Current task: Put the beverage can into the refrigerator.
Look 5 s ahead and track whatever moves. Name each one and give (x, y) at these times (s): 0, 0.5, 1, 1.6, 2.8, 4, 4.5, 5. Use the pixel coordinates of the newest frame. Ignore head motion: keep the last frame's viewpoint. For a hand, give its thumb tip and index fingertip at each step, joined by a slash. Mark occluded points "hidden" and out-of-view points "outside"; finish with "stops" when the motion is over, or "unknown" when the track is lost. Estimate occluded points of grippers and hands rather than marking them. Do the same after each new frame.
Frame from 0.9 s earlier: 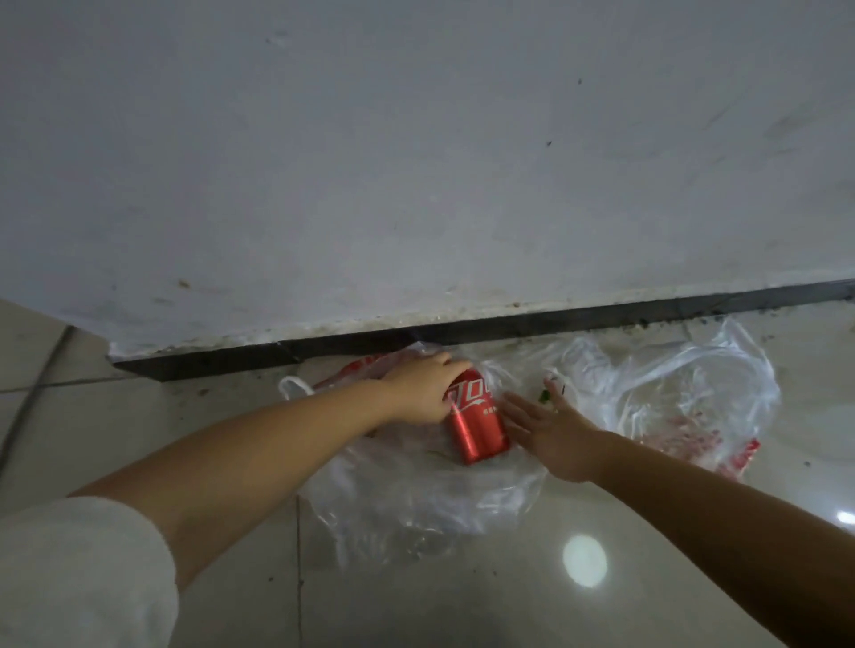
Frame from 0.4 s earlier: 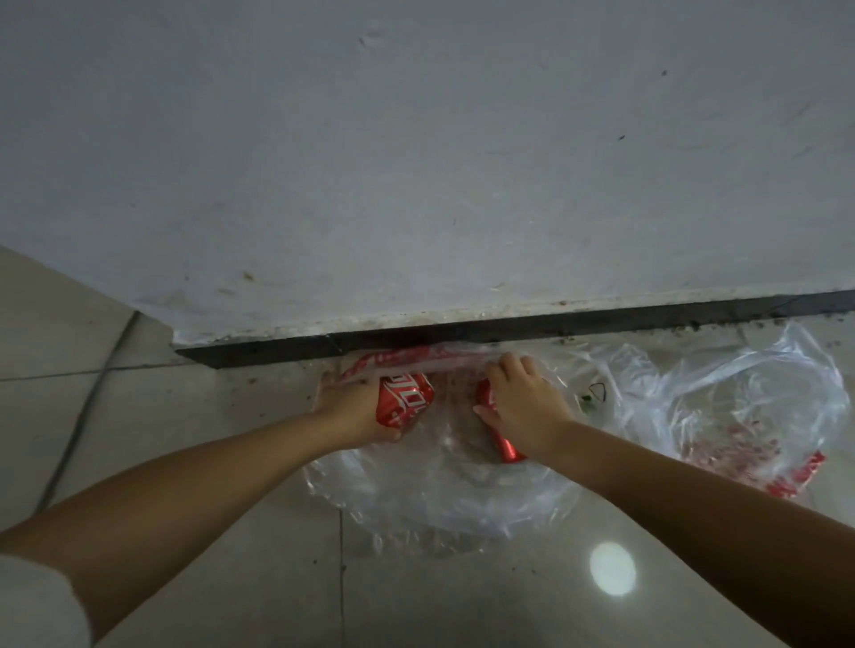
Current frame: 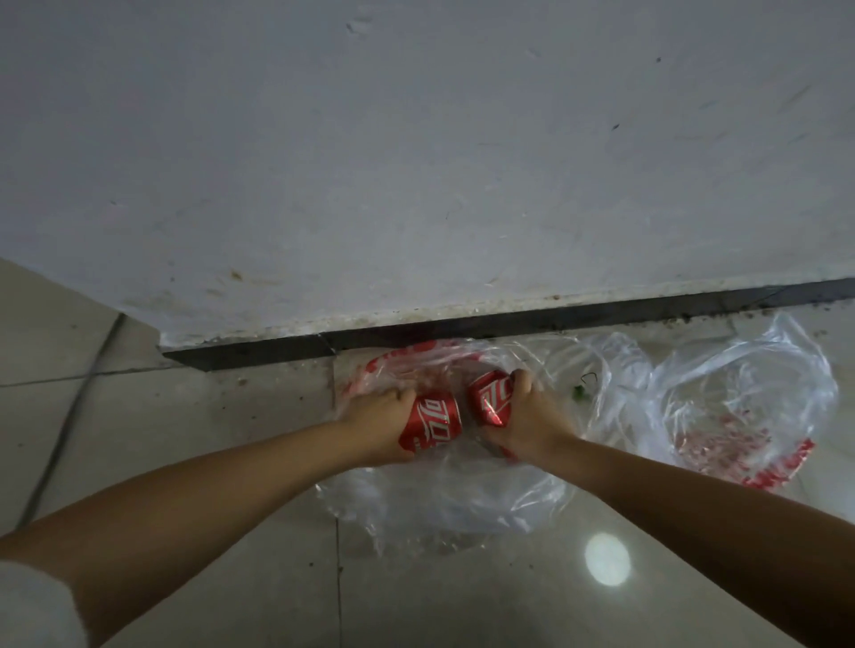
red Coca-Cola can: (496, 405) (511, 391) hidden hidden hidden hidden hidden hidden
red Coca-Cola can: (427, 421) (433, 399) hidden hidden hidden hidden hidden hidden
left hand: (425, 451)/(420, 389) (460, 436)/(432, 357) unknown

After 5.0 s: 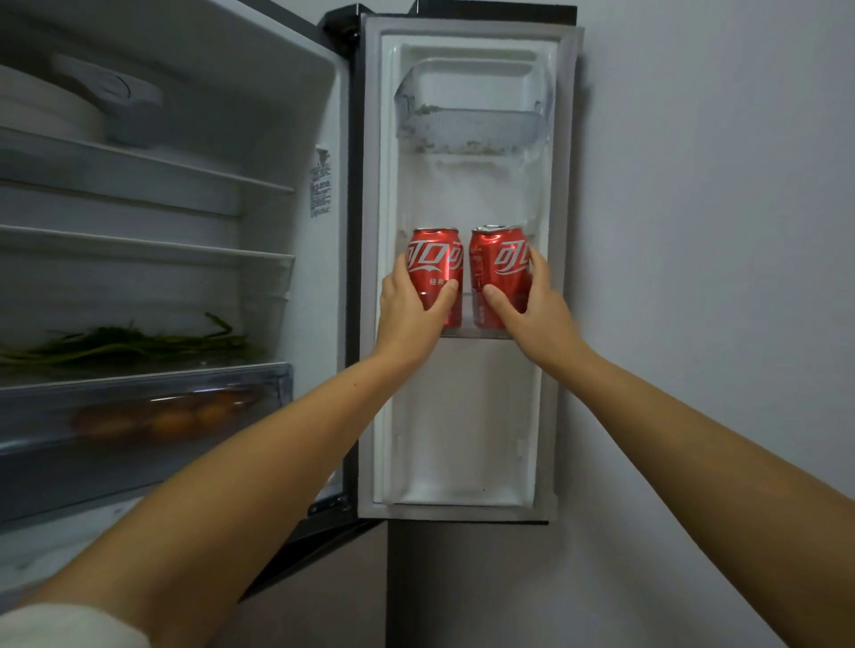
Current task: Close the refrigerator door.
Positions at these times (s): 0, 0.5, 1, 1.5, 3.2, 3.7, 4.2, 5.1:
left refrigerator door: hidden hidden hidden hidden outside (137, 247) stops
right refrigerator door: (465, 270) (465, 270) (465, 270) (465, 270) (465, 270) (465, 270) (473, 269) (305, 277)
left hand: (457, 278)/(406, 246) (304, 576)/(264, 509) unknown
right hand: (481, 286)/(520, 243) (341, 579)/(332, 513) unknown

